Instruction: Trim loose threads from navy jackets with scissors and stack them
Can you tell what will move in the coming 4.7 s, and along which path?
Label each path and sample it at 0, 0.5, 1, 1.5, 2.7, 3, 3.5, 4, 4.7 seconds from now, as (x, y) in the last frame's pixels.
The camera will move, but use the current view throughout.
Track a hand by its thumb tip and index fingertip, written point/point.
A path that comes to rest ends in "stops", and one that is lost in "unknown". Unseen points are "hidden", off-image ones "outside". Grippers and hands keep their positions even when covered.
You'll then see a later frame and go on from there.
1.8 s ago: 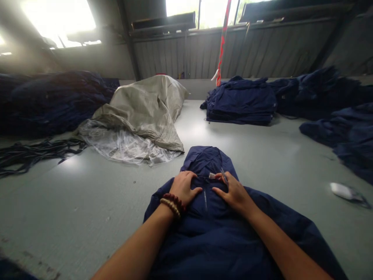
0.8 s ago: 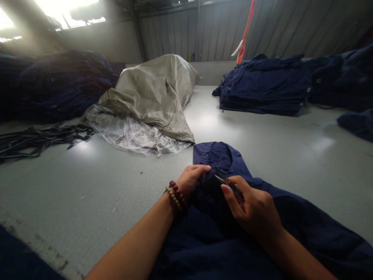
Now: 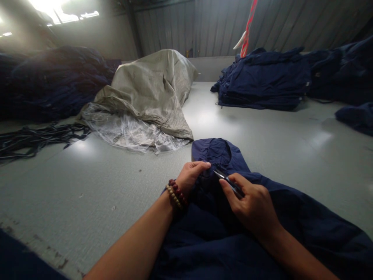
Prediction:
navy hooded jacket: (221, 232) (222, 234) (235, 230) (239, 239) (240, 248) (242, 252) stops
small thread snip scissors: (229, 182) (240, 175) (294, 155) (289, 175) (253, 184) (250, 185) (250, 186) (250, 186) (248, 189)
left hand: (212, 163)/(208, 173) (211, 163)/(206, 173) (213, 164)/(212, 171) (217, 178)/(218, 171) (226, 174)/(219, 177) (229, 177)/(222, 179) (230, 177)/(225, 181) (231, 178)/(225, 184) (229, 175)/(222, 183)
right hand: (221, 182)/(226, 188) (237, 175)/(238, 186) (285, 155)/(285, 160) (284, 171)/(290, 179) (241, 185)/(244, 179) (241, 189)/(245, 183) (244, 188)/(245, 181) (243, 189)/(241, 181) (239, 190)/(241, 188)

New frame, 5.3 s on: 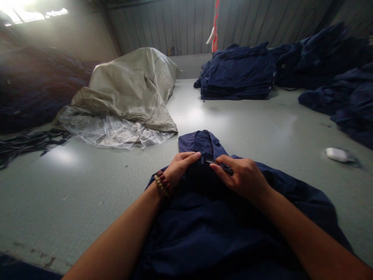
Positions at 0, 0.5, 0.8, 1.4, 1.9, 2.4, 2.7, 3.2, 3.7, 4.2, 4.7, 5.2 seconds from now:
small thread snip scissors: (220, 165) (233, 161) (246, 148) (247, 147) (221, 161) (219, 160) (237, 159) (234, 156) (233, 154) (252, 153) (237, 151) (228, 160)
left hand: (203, 154)/(200, 164) (204, 154)/(201, 163) (206, 156)/(205, 161) (205, 155)/(202, 162) (205, 156)/(205, 161) (207, 157)/(205, 163) (205, 156)/(205, 162) (208, 163)/(204, 169) (198, 160)/(196, 170) (202, 164)/(198, 176) (199, 185)/(202, 186) (200, 164)/(201, 164)
right hand: (212, 166)/(216, 166) (220, 158)/(223, 161) (238, 144)/(240, 148) (237, 147)/(242, 144) (217, 165)/(215, 157) (219, 163)/(216, 158) (224, 157)/(222, 154) (224, 156)/(225, 153) (227, 154)/(228, 150) (246, 151)/(253, 153) (230, 151)/(231, 149) (223, 161)/(223, 160)

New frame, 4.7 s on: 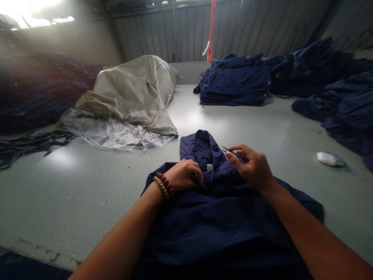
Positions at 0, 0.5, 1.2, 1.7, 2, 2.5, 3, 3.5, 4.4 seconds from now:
navy hooded jacket: (216, 221) (213, 217) (213, 218) (219, 229) (216, 221) (210, 209) (214, 258) (212, 255) (224, 252)
small thread snip scissors: (233, 154) (225, 161) (222, 162) (221, 178) (219, 172) (232, 148) (248, 239) (230, 179) (310, 133)
left hand: (198, 185)/(201, 187) (199, 165)/(200, 166) (203, 167)/(199, 170) (197, 206)/(191, 204) (195, 194)/(192, 172) (194, 163)/(200, 162) (182, 203)/(185, 199) (187, 186)/(174, 182) (166, 153)/(170, 153)
right hand: (227, 154)/(228, 151) (220, 163)/(221, 162) (217, 163)/(218, 162) (215, 189)/(211, 180) (211, 175)/(214, 178) (224, 148)/(220, 149) (249, 229)/(236, 220) (226, 175)/(220, 177) (269, 138)/(292, 150)

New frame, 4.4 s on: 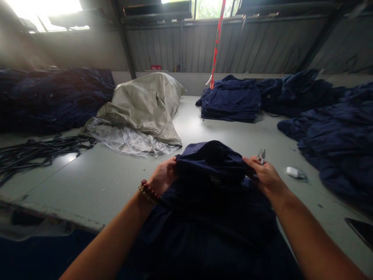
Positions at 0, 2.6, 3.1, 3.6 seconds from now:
navy hooded jacket: (210, 218) (216, 221) (211, 207) (205, 183)
small thread snip scissors: (261, 158) (269, 178) (261, 139) (235, 135)
left hand: (181, 164)/(182, 164) (192, 165)/(192, 167) (187, 132)/(188, 131) (186, 133)/(184, 131)
right hand: (240, 159)/(254, 166) (256, 174)/(263, 173) (242, 139)/(257, 138) (222, 139)/(233, 136)

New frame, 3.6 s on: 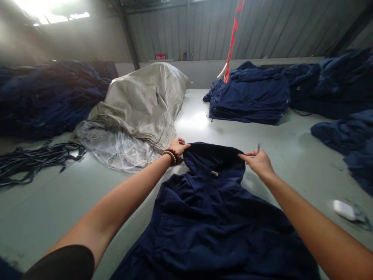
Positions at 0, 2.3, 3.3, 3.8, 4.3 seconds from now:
navy hooded jacket: (213, 222) (213, 250) (302, 206) outside outside
small thread snip scissors: (258, 151) outside stops
left hand: (189, 144)/(187, 142) (193, 170)/(194, 173) unknown
right hand: (238, 155)/(254, 152) outside unknown

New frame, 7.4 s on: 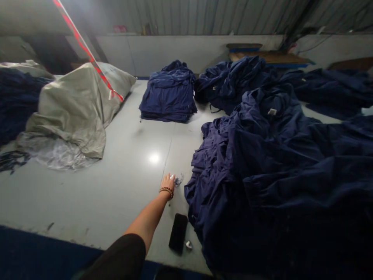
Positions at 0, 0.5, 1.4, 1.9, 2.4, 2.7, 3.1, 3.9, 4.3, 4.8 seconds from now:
white earbud charging case: (173, 178) (188, 238) outside outside outside outside outside outside outside outside
left hand: (179, 183)/(177, 177) (196, 245)/(189, 238) unknown

